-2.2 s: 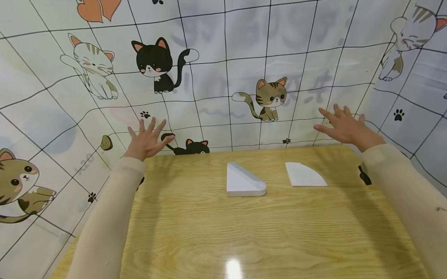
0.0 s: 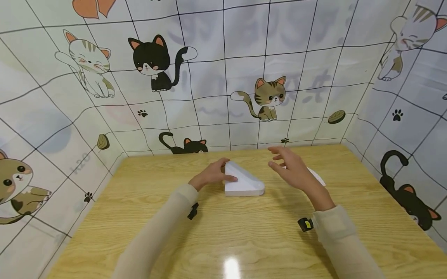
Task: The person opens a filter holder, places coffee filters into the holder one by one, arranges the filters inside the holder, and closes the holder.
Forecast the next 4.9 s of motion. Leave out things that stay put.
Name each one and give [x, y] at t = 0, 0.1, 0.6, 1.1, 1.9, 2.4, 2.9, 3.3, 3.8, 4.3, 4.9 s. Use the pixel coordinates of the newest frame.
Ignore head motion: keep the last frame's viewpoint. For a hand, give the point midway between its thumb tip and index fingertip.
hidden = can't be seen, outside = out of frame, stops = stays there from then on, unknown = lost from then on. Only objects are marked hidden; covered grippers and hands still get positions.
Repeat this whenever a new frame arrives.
left hand: [236, 169] [236, 169] [236, 168] [235, 166] [235, 166] [235, 167] [235, 174] [237, 182] [237, 185] [239, 188] [239, 190]
right hand: [271, 155] [271, 156] [269, 158] [267, 159] [264, 162] [258, 164] [250, 165] [243, 167] [238, 169] [233, 174] [231, 179]

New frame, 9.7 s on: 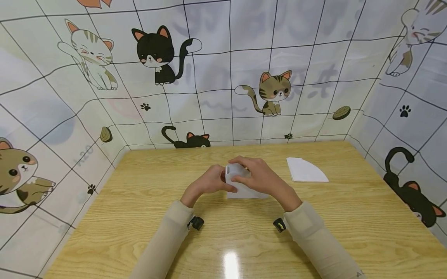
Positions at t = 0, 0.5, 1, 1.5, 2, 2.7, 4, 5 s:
right hand: [232, 172] [233, 171] [235, 171] [236, 170] [237, 170] [237, 169] [241, 168] [244, 167]

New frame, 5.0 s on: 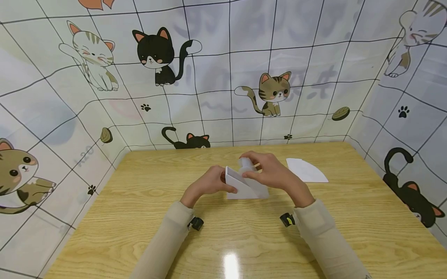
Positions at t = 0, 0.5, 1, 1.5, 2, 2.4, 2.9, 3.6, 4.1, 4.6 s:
right hand: [244, 168] [245, 168] [248, 168] [248, 168] [251, 167] [252, 167] [254, 166] [256, 166] stops

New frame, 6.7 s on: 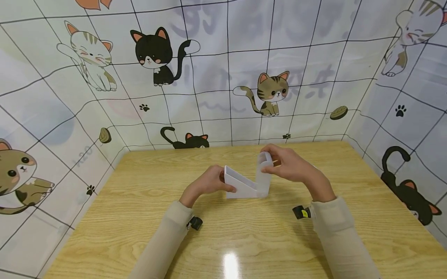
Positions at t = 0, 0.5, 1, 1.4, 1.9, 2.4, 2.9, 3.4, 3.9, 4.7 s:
right hand: [263, 163] [266, 163] [269, 162] [271, 162] [274, 164] [276, 164] [279, 165] [282, 166] stops

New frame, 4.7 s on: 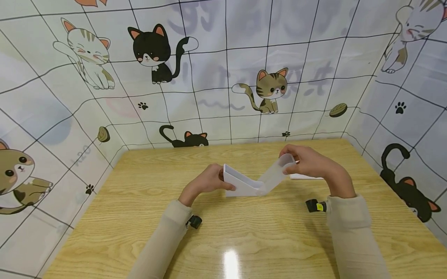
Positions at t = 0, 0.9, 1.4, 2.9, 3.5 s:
right hand: [284, 165] [287, 167] [289, 168] [306, 150] [320, 162]

